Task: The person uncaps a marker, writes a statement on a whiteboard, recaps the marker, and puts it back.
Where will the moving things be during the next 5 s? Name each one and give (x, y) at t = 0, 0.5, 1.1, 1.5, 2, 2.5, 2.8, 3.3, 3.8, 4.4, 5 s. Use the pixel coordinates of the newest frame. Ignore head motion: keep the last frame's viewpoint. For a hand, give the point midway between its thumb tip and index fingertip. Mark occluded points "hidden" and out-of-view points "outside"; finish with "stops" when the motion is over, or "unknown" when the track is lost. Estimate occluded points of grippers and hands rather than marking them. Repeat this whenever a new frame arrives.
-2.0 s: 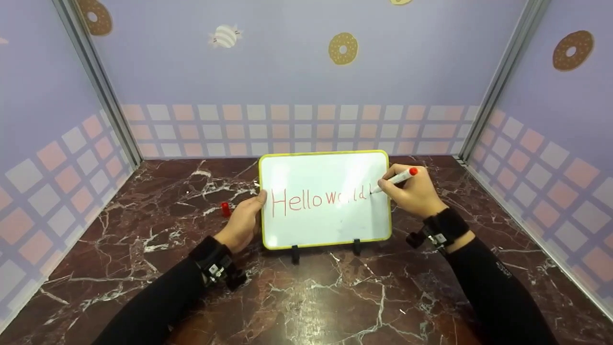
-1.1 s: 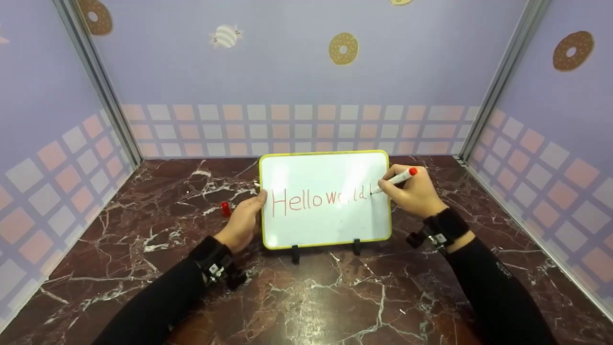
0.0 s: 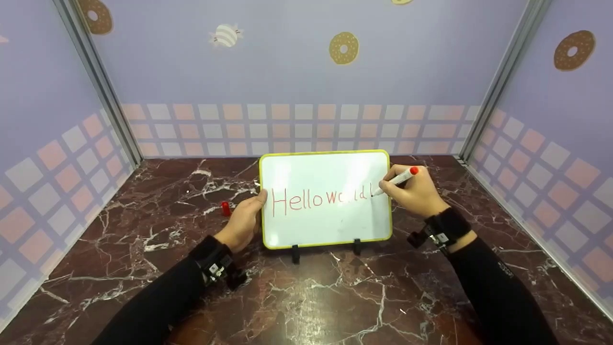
white marker with red end: (397, 180) (395, 182) (396, 181) (395, 181) (396, 181) (397, 178) (396, 178) (391, 179) (387, 180) (379, 185) (374, 188)
left hand: (272, 190) (271, 191) (272, 191) (272, 190) (272, 190) (271, 188) (264, 184) (244, 175) (233, 172) (228, 188) (228, 205)
right hand: (380, 182) (380, 183) (380, 183) (379, 183) (380, 182) (380, 179) (378, 178) (372, 179) (368, 179) (360, 184) (353, 189)

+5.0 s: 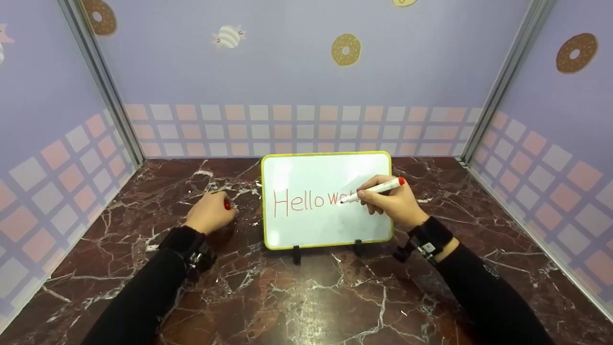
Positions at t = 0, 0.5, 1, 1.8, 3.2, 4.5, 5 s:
white marker with red end: (375, 190) (368, 196) (365, 198) (363, 198) (356, 201) (347, 212) (348, 211)
red marker cap: (227, 205) (228, 205) (222, 179) (270, 187) (305, 214) (311, 221) (316, 223)
left hand: (230, 205) (229, 205) (227, 176) (270, 183) (304, 214) (312, 220) (316, 226)
right hand: (355, 190) (348, 196) (345, 198) (344, 198) (339, 203) (330, 214) (331, 214)

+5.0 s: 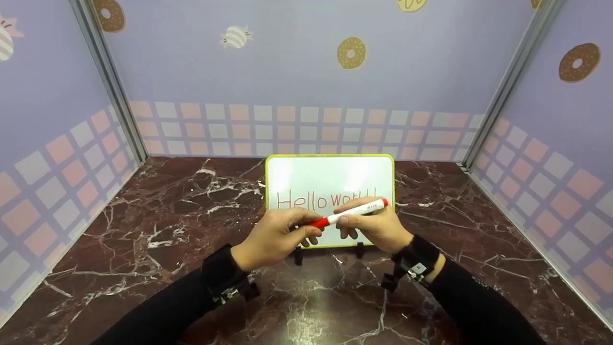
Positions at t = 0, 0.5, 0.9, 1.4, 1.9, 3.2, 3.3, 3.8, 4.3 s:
white marker with red end: (351, 213) (350, 214) (352, 214) (340, 208) (333, 210) (387, 164) (390, 162) (405, 158) (415, 162)
red marker cap: (319, 223) (319, 225) (319, 224) (307, 213) (302, 208) (362, 148) (365, 147) (382, 142) (395, 147)
left hand: (319, 226) (319, 229) (318, 227) (308, 213) (302, 207) (264, 170) (261, 169) (247, 165) (236, 166)
right hand: (334, 215) (332, 217) (332, 217) (339, 205) (335, 208) (387, 162) (390, 161) (405, 158) (415, 162)

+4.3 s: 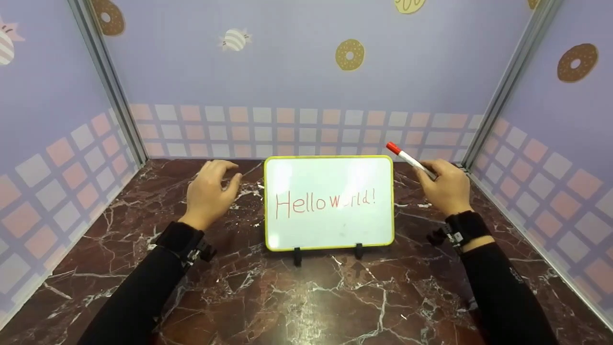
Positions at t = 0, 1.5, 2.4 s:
white marker with red end: (414, 163) (415, 194) (413, 199)
red marker cap: (394, 148) (396, 186) (396, 193)
left hand: (235, 168) (230, 188) (228, 198)
right hand: (414, 163) (411, 190) (412, 198)

